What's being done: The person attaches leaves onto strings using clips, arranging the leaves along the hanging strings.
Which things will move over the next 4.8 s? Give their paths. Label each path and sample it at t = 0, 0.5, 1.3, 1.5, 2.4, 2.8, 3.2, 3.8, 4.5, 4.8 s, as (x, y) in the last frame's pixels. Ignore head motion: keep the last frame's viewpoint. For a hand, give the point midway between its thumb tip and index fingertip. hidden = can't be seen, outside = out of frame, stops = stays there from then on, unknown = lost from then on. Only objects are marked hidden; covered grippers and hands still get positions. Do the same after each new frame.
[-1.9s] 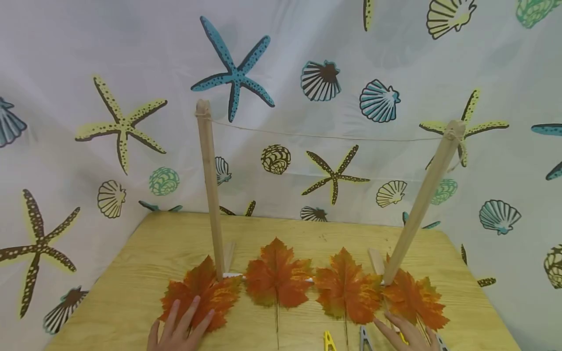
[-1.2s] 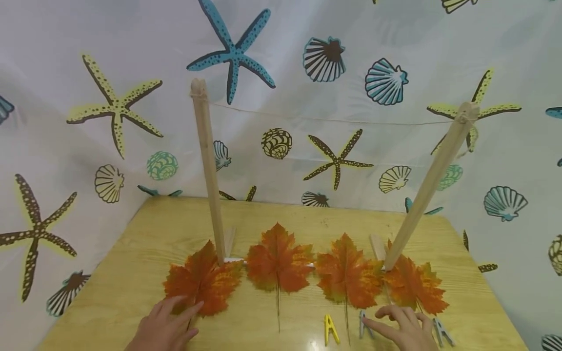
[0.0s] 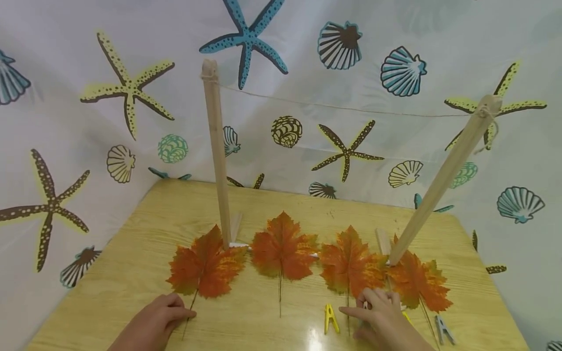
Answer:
orange maple leaf: (206, 265) (206, 265) (205, 267) (187, 274) (175, 277) (170, 283) (171, 290) (177, 299) (206, 305) (215, 300)
yellow clothespin: (330, 318) (330, 318) (326, 319) (326, 321) (327, 322) (323, 316) (319, 302) (316, 288) (309, 259) (303, 244)
left hand: (186, 305) (188, 307) (191, 307) (198, 308) (211, 297) (214, 291) (225, 276) (230, 267) (232, 247) (233, 240)
right hand: (323, 306) (315, 306) (301, 310) (301, 311) (299, 313) (296, 303) (295, 292) (292, 277) (287, 251) (283, 235)

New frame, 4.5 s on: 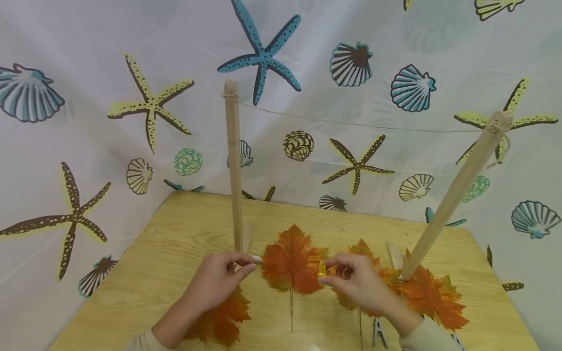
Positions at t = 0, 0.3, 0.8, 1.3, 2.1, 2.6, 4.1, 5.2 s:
orange maple leaf: (220, 316) (228, 310) (239, 293) (243, 275) (251, 244) (253, 231) (256, 188) (258, 187)
yellow clothespin: (322, 270) (317, 255) (302, 235) (293, 220) (280, 186) (270, 165) (254, 99) (258, 98)
left hand: (246, 257) (247, 250) (248, 236) (247, 224) (249, 200) (249, 183) (246, 137) (247, 132)
right hand: (300, 262) (296, 246) (283, 229) (275, 216) (264, 184) (256, 165) (242, 100) (244, 97)

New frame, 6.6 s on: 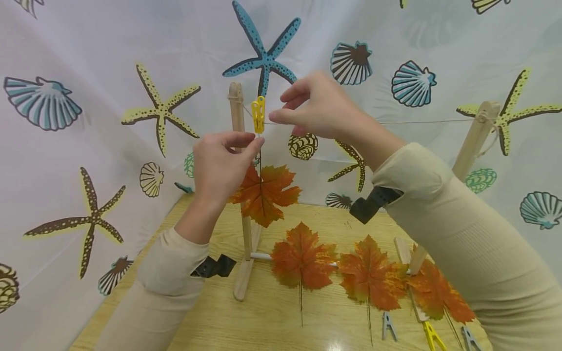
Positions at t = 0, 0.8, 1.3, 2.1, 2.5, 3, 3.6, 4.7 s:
left hand: (248, 142) (243, 155) (246, 165) (252, 184) (259, 199) (264, 216) (268, 225) (278, 246)
right hand: (262, 118) (276, 139) (277, 160) (278, 184) (284, 201) (288, 218) (291, 228) (292, 251)

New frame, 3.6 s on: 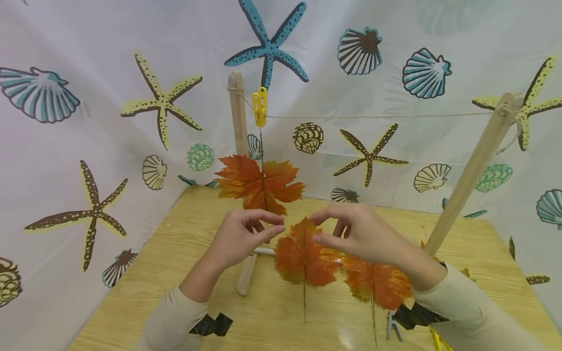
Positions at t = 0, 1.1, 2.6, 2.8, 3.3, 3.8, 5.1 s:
left hand: (270, 222) (281, 243) (290, 269) (288, 269) (287, 272) (286, 279) (287, 291)
right hand: (294, 226) (295, 249) (307, 267) (309, 271) (320, 279) (332, 287) (360, 316)

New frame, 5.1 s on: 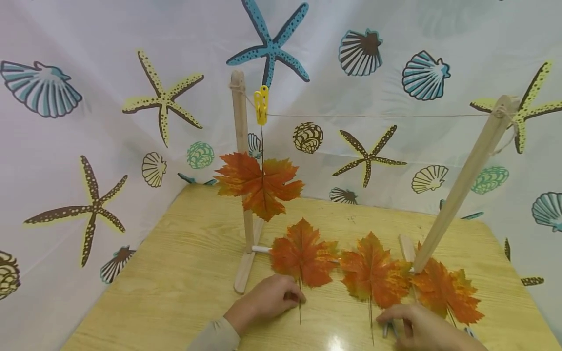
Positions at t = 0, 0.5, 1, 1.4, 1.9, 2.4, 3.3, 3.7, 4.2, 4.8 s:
gray-blue clothespin: (388, 329) (388, 330) (391, 330) hidden hidden hidden (390, 321) (376, 314) (372, 294) (358, 264)
left hand: (285, 290) (285, 293) (288, 292) (291, 292) (292, 293) (297, 289) (302, 281) (304, 276) (307, 270) (306, 252)
right hand: (358, 316) (357, 318) (358, 319) (359, 318) (362, 318) (366, 317) (349, 309) (344, 305) (343, 287) (332, 261)

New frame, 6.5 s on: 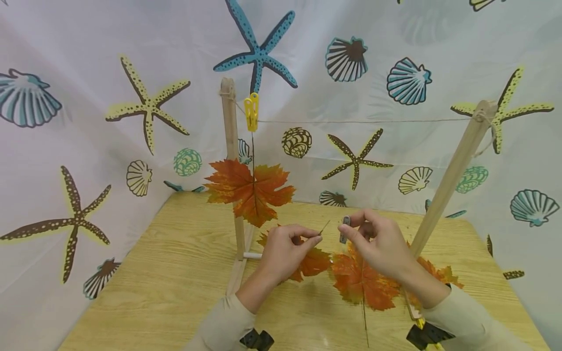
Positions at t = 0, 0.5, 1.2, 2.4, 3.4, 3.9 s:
orange maple leaf: (302, 259) (305, 267) (303, 258) (296, 228) (294, 208) (292, 198)
gray-blue clothespin: (344, 230) (343, 223) (333, 201) (311, 161) (301, 128) (292, 114)
left hand: (303, 231) (303, 228) (300, 217) (290, 192) (283, 166) (282, 157)
right hand: (321, 223) (322, 214) (314, 193) (293, 159) (282, 125) (273, 112)

